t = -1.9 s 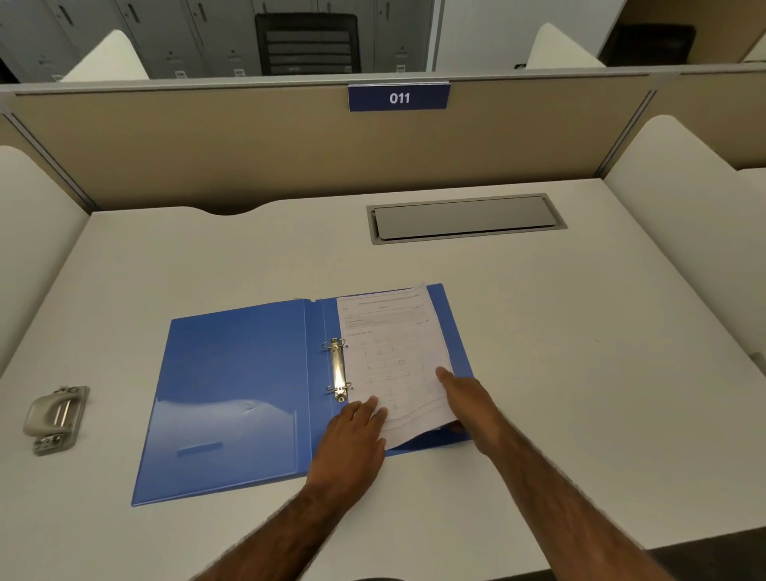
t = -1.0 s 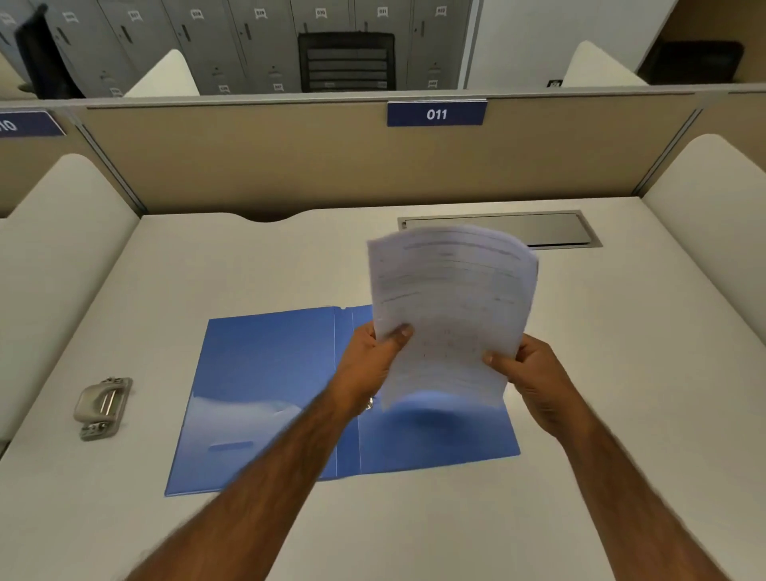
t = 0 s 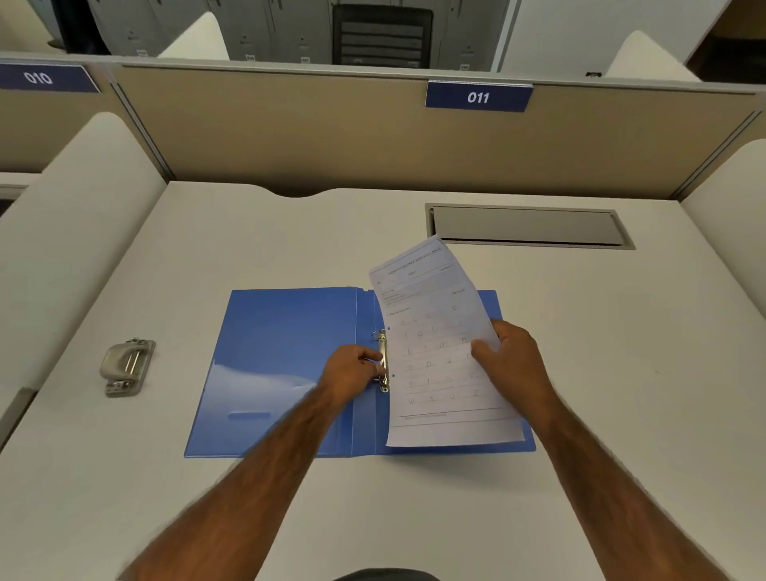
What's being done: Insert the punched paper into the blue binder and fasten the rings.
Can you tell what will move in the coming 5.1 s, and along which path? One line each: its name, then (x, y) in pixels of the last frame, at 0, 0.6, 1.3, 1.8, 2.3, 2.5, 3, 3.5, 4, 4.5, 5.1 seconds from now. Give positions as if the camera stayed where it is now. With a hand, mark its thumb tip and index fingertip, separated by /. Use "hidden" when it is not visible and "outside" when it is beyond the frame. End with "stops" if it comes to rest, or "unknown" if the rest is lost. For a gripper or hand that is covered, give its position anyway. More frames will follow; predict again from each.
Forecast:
stack of punched printed papers: (440, 347) (438, 348) (444, 352) (440, 350) (439, 350) (443, 356) stops
left hand: (382, 366)/(381, 361) (389, 371)/(386, 361) (373, 315)/(374, 310) (385, 331)/(381, 329) (389, 330)/(384, 331) (388, 321)/(376, 329) (390, 327)/(369, 337) (396, 328)/(367, 342) (401, 328)/(370, 341) (394, 327)/(370, 340) (406, 415)/(401, 369)
right hand: (470, 336)/(471, 332) (462, 333)/(466, 333) (470, 335)/(471, 335) (466, 332)/(467, 328) (465, 332)/(468, 328) (478, 342)/(474, 339) (498, 363)/(499, 367) (475, 365)/(484, 377) (370, 368)/(387, 380) (377, 368)/(391, 375) (475, 412)/(506, 410)

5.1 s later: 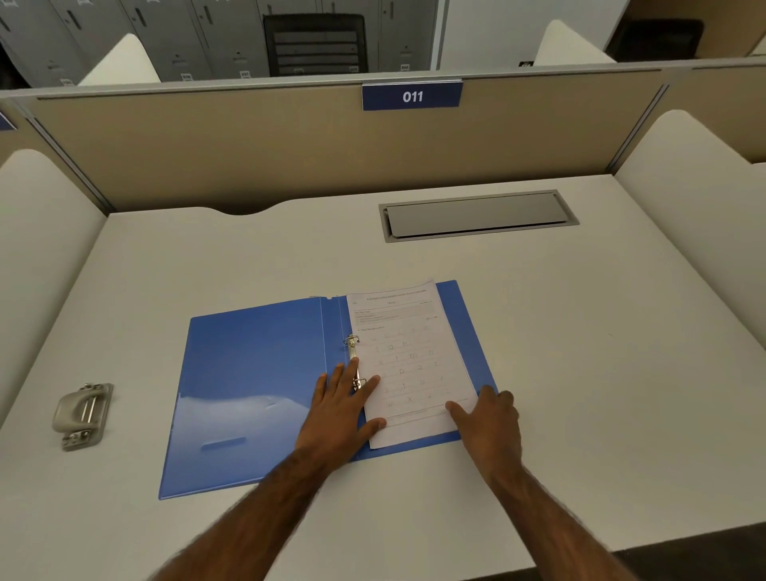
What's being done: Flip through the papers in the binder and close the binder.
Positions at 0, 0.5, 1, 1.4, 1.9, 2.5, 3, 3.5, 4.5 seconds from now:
stack of punched printed papers: (408, 361) (411, 361) (404, 356) (408, 357) (405, 356) (375, 367) (353, 371) stops
left hand: (383, 416)/(373, 372) (383, 406)/(374, 370) (414, 345)/(413, 357) (413, 349)/(409, 357) (410, 342)/(408, 357) (298, 365)/(290, 380) (252, 387)/(241, 403) (365, 358)/(361, 369) (429, 339)/(423, 354)
right hand: (449, 401)/(479, 395) (450, 384)/(457, 380) (404, 417)/(423, 375) (418, 378)/(434, 355) (426, 355)/(430, 347) (444, 354)/(440, 357) (444, 355)/(441, 361) (428, 369)/(440, 351) (430, 370)/(439, 358)

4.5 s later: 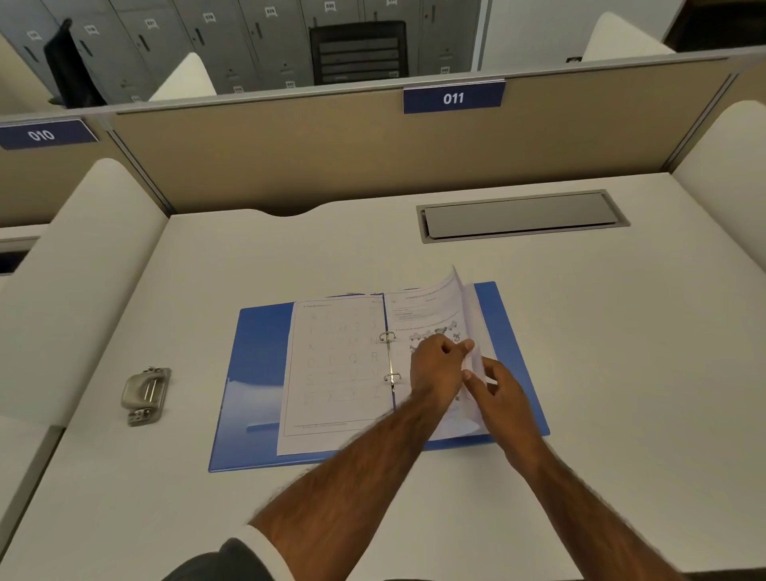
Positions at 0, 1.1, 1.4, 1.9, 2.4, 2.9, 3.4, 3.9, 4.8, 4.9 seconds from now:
left hand: (465, 338)/(459, 353) (284, 378)/(281, 391) (288, 382)/(276, 383) (459, 346)/(442, 352) (369, 344)/(371, 351) (298, 361)/(301, 374) (282, 372)/(273, 369) (431, 427)/(435, 392) stops
right hand: (465, 370)/(475, 359) (492, 360)/(490, 360) (492, 360)/(490, 359) (439, 387)/(451, 361) (455, 399)/(467, 379) (467, 403)/(481, 384) (474, 395)/(513, 382) (471, 406)/(515, 381) (458, 418)/(514, 386) (457, 422)/(512, 388)

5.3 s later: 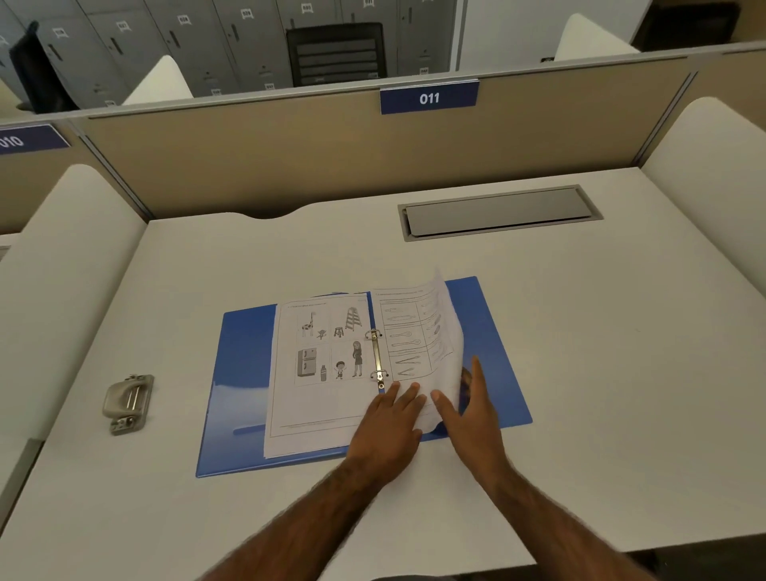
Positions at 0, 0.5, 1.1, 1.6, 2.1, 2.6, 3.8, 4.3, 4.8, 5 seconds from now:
stack of punched printed papers: (376, 363) (353, 366) (323, 372) (320, 368) (320, 368) (320, 367) (398, 348) (433, 355) stops
left hand: (422, 424)/(422, 389) (386, 325)/(387, 337) (276, 367)/(272, 382) (283, 379)/(261, 373) (294, 389)/(261, 380) (278, 371)/(280, 385) (417, 312)/(424, 323) (407, 356)/(400, 332) (406, 365)/(388, 329) (404, 363)/(389, 328)
right hand: (434, 389)/(470, 359) (385, 392)/(392, 372) (371, 390)/(378, 375) (314, 434)/(334, 386) (304, 441)/(332, 381) (322, 443)/(307, 381) (412, 349)/(432, 331) (483, 376)/(471, 373) (485, 366)/(490, 381) (488, 367)/(491, 381)

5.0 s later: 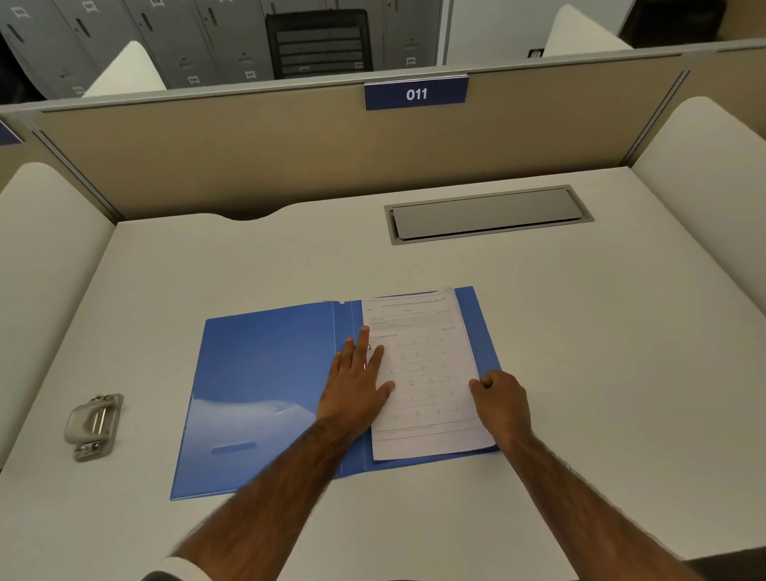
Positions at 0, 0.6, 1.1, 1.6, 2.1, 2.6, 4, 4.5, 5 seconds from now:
blue ring binder: (351, 386) (351, 386) (351, 386) (356, 376) (338, 377) (409, 350) (425, 356) (337, 306) (312, 268)
left hand: (391, 378)/(375, 340) (387, 374)/(379, 341) (260, 378)/(252, 361) (180, 391)/(191, 399) (124, 336)/(203, 341) (394, 401)/(374, 351) (402, 396)/(382, 390) (292, 333)/(279, 332) (268, 279)/(256, 277)
right hand: (478, 380)/(482, 396) (436, 397)/(454, 358) (338, 471)/(339, 407) (315, 468)/(320, 423) (280, 402)/(299, 347) (447, 311)/(411, 318) (495, 398)/(509, 378) (397, 322)/(396, 318) (359, 280)/(361, 281)

